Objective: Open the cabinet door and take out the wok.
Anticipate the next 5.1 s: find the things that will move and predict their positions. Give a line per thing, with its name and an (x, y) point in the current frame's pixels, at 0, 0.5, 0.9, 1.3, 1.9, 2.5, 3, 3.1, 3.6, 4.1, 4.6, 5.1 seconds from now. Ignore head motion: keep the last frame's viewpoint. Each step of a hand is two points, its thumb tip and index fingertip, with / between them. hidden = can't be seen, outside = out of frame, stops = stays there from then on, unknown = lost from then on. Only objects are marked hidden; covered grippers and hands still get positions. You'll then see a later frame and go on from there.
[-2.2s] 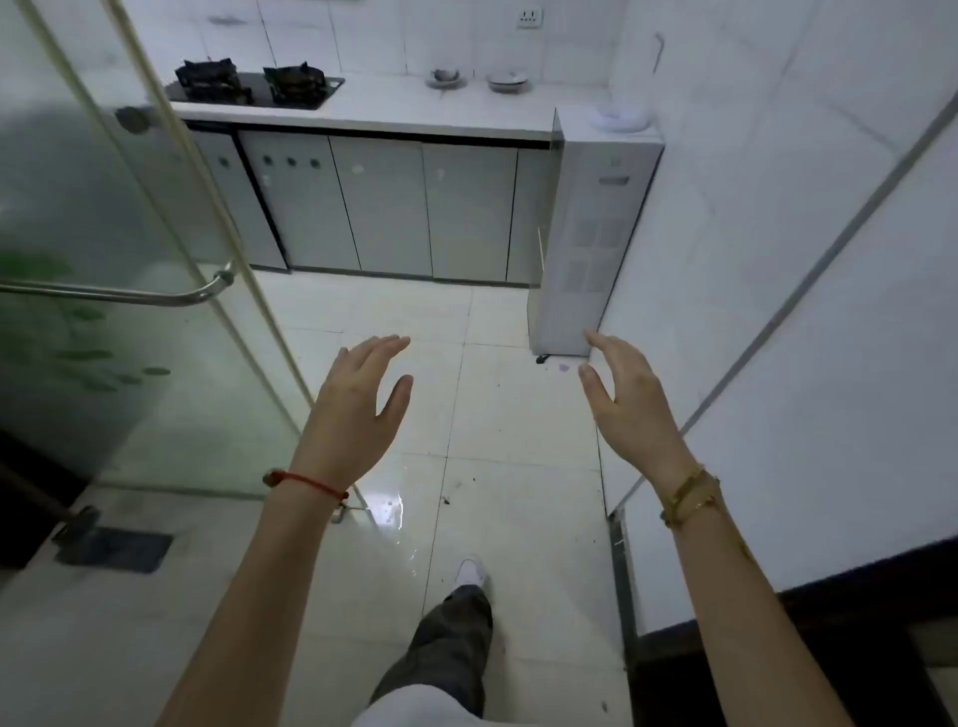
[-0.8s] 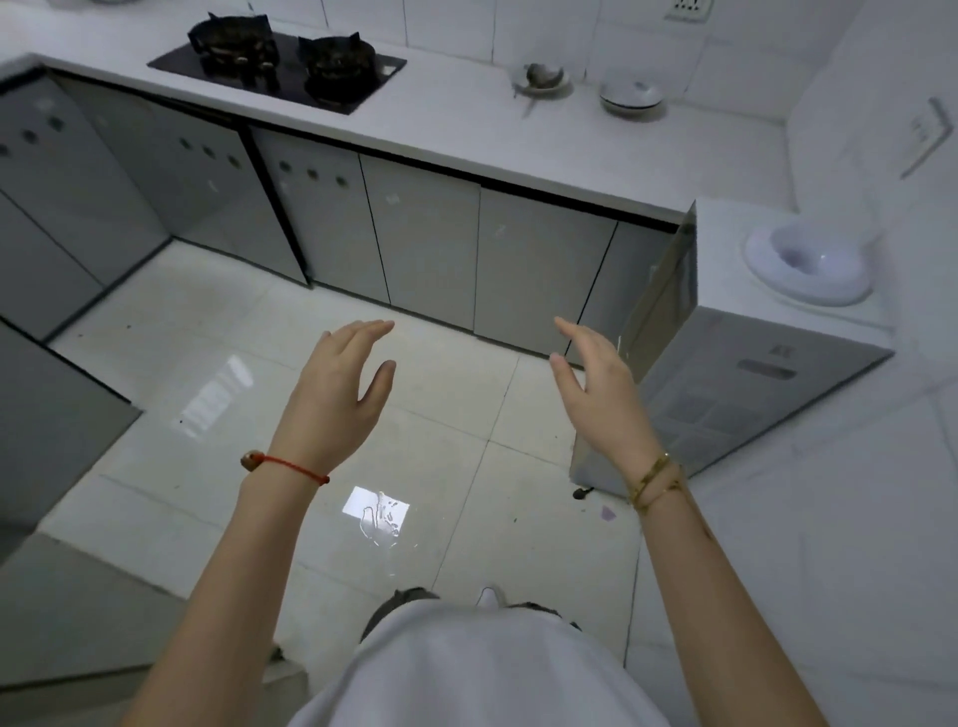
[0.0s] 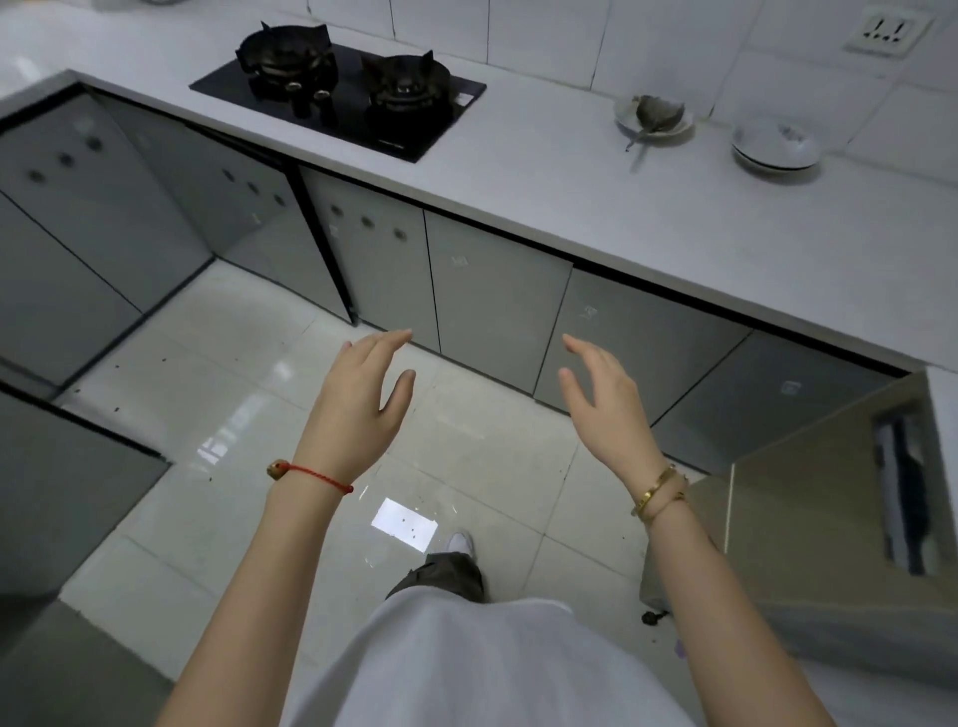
gray cabinet door with black trim: (636, 354) (636, 354) (636, 354) (636, 354) (636, 354) (636, 354) (622, 351) (614, 351) (606, 368) (612, 396) (664, 431) (692, 450)
left hand: (406, 373)/(407, 335) (420, 249)/(427, 225) (488, 200)/(495, 181) (541, 204)/(551, 190) (538, 281)/(545, 268) (553, 303)/(561, 288) (558, 307)/(563, 289) (557, 309)/(563, 291) (555, 341)/(560, 341) (562, 396)/(572, 387) (609, 463)/(620, 455) (644, 487)/(673, 472)
right hand: (566, 369)/(565, 337) (545, 264)/(551, 244) (582, 231)/(588, 220) (608, 236)/(612, 228) (587, 285)/(590, 281) (585, 282)/(586, 275) (583, 263)/(579, 265) (582, 264)/(577, 268) (566, 295)/(567, 311) (583, 345)/(585, 364) (641, 425)/(649, 429) (713, 477)/(732, 469)

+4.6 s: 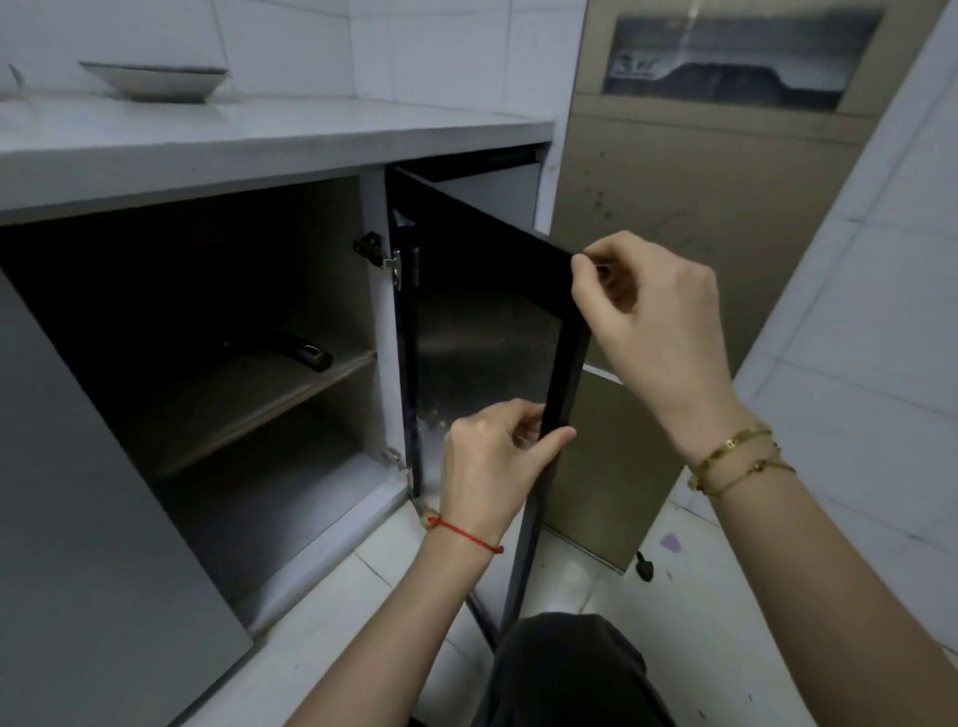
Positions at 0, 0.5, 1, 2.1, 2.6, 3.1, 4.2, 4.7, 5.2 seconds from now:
gray cabinet door with black trim: (479, 382) (507, 375) (508, 370) (523, 330) stops
black wok with long handle: (187, 307) (187, 307) (187, 307) (187, 307) (187, 307) (175, 297) (201, 309) (250, 278) (252, 88)
left hand: (573, 430)/(551, 409) (601, 411)/(592, 349) (604, 383)/(594, 326) (421, 385)/(412, 349) (246, 357)/(242, 349) (244, 333)/(258, 341) (275, 380)/(288, 383) (331, 423)/(353, 415) (423, 461)/(471, 444)
right hand: (581, 250)/(578, 263) (659, 250)/(655, 218) (674, 242)/(675, 203) (479, 285)/(469, 251) (286, 321)/(298, 314) (254, 345)/(264, 359) (267, 406)/(286, 374) (322, 446)/(325, 465) (398, 500)/(422, 580)

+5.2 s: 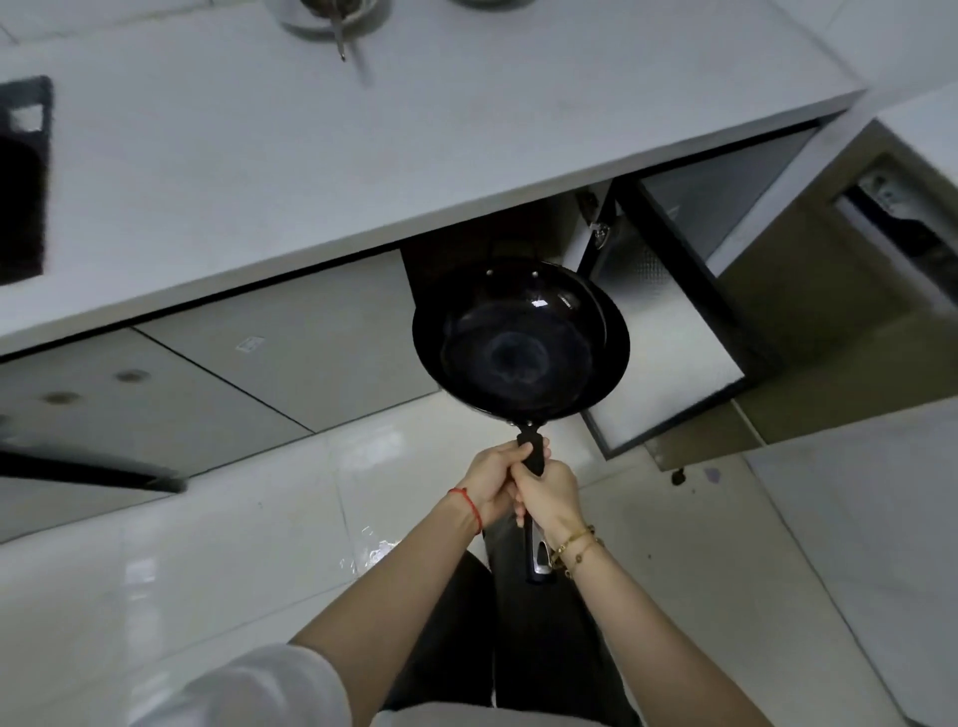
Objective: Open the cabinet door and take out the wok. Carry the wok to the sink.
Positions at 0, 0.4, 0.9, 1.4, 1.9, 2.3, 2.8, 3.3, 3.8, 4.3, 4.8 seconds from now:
black wok with long handle: (521, 342) (549, 414) (563, 372) (381, 265) (68, 318) outside outside outside outside outside outside
left hand: (532, 449)/(551, 450) (552, 570)/(579, 572) (559, 594)/(589, 578) (482, 510)/(499, 473) (338, 480)/(337, 441) (153, 625)/(152, 583) outside outside outside outside outside
right hand: (518, 463)/(514, 493) (530, 592)/(522, 621) (532, 635)/(521, 676) (463, 545)/(455, 581) (341, 528)/(350, 555) (188, 667)/(208, 690) outside outside outside outside outside

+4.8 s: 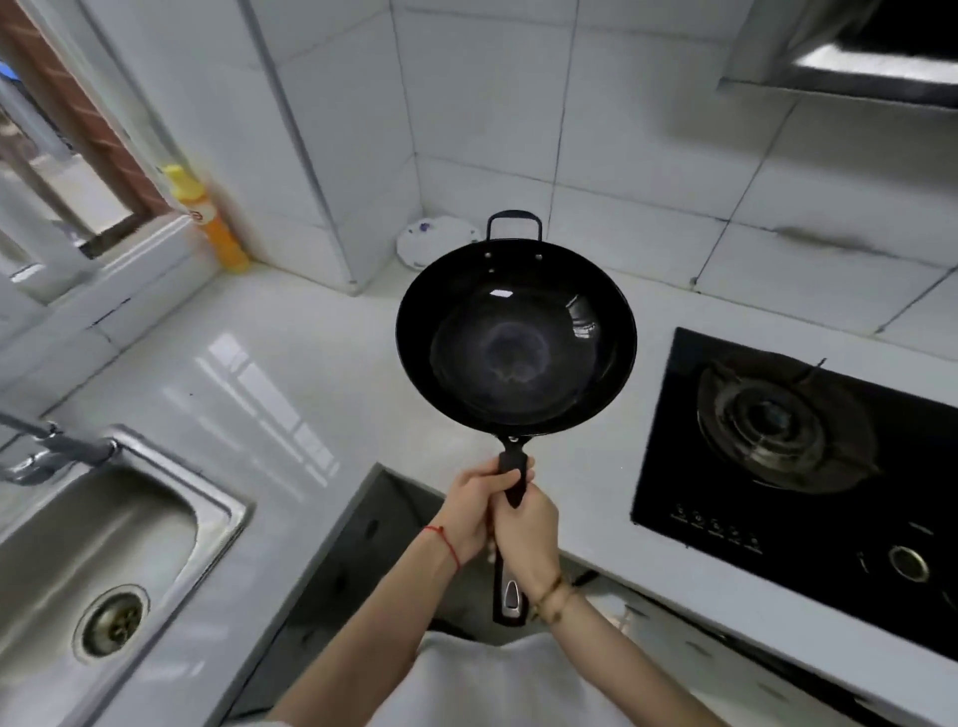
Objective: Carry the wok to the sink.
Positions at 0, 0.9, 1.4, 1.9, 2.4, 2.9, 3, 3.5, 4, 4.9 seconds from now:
black wok with long handle: (516, 339) (561, 339) (563, 343) (564, 344) (562, 345) (562, 345) (562, 345) (562, 345) (563, 343) (530, 331)
left hand: (519, 482)/(533, 468) (530, 450)/(547, 442) (526, 451)/(541, 442) (520, 447)/(530, 441) (476, 429)/(474, 398) (454, 450)/(452, 417) (449, 448)/(449, 415) (472, 431)/(475, 421) (518, 446)/(524, 460) (517, 461)/(526, 454)
right hand: (504, 485)/(495, 479) (513, 451)/(505, 452) (510, 454)/(503, 454) (506, 450)/(514, 460) (559, 463)/(578, 438) (558, 485)/(575, 459) (555, 485)/(572, 460) (518, 457)/(543, 456) (493, 456)/(493, 467) (500, 466)/(495, 465)

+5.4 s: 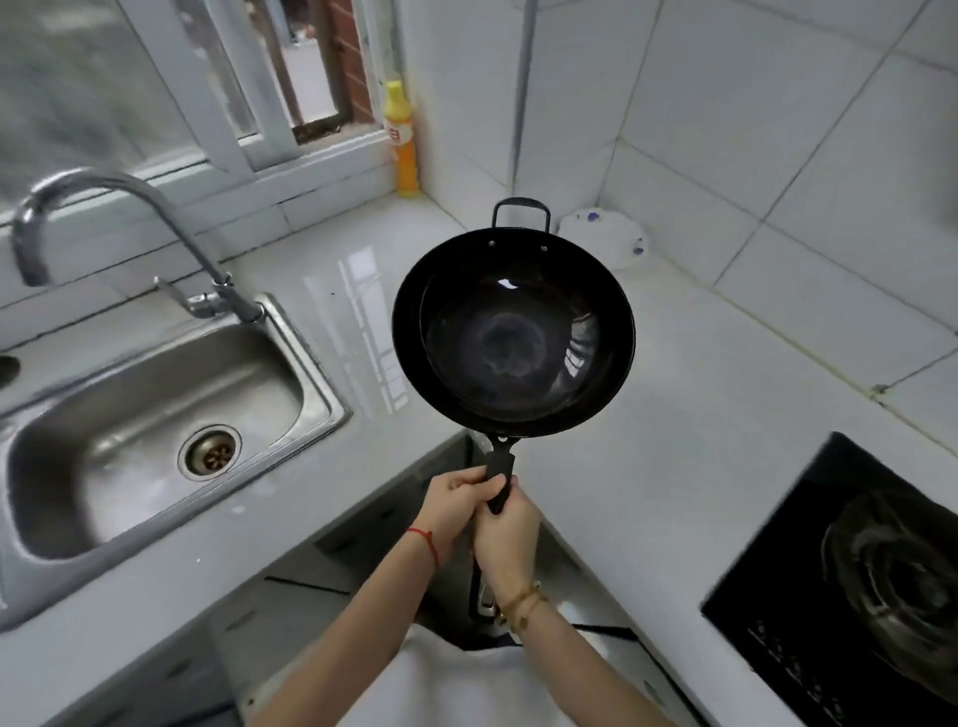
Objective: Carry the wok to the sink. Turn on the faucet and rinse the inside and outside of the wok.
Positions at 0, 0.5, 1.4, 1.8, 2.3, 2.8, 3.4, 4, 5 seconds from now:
black wok with long handle: (513, 333) (307, 375) (80, 416) (89, 423) (106, 425) (113, 426) (119, 424) stops
chrome faucet lever: (193, 303) (193, 303) (193, 303) (193, 303) (193, 303) (193, 303) (178, 305) (179, 306) (152, 309)
left hand: (506, 483)/(516, 478) (358, 523)/(368, 511) (143, 559)/(161, 544) (153, 552)/(170, 539) (167, 546)/(182, 533) (180, 542)/(194, 534) (185, 529)/(195, 527) stops
right hand: (484, 492)/(478, 482) (345, 540)/(335, 546) (124, 582)/(115, 593) (138, 573)/(122, 581) (160, 566)/(144, 572) (163, 564)/(194, 570) (155, 292)/(156, 279) (147, 300)/(145, 285) (171, 351)/(175, 366)

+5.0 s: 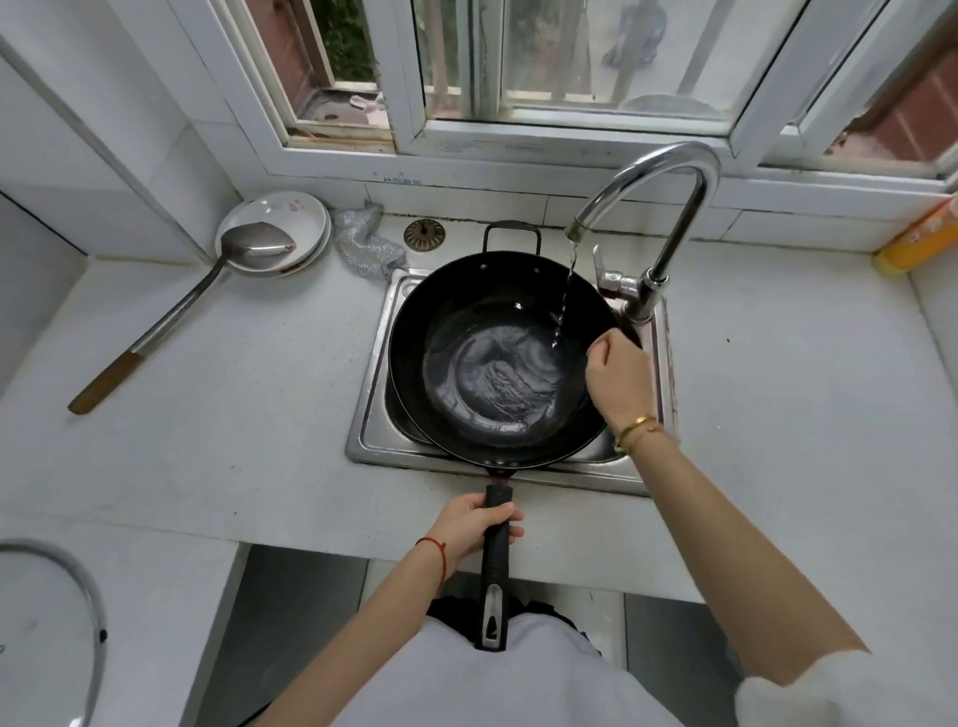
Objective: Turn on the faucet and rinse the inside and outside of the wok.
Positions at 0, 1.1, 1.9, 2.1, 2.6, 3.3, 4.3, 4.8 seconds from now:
black wok with long handle: (504, 361) (501, 375) (488, 357) (486, 365) (494, 369) (466, 345) (444, 324) (451, 335)
left hand: (514, 508)/(517, 508) (506, 509)/(523, 518) (513, 518)/(528, 518) (511, 526)/(522, 523) (516, 515)/(537, 515) (507, 496)/(527, 495) (476, 468)/(487, 486) (484, 479)/(492, 489)
right hand: (604, 342)/(593, 355) (486, 525)/(480, 539) (496, 546)/(488, 563) (486, 550)/(483, 564) (491, 544)/(493, 550) (478, 543)/(488, 560) (445, 510)/(483, 543) (452, 534)/(483, 552)

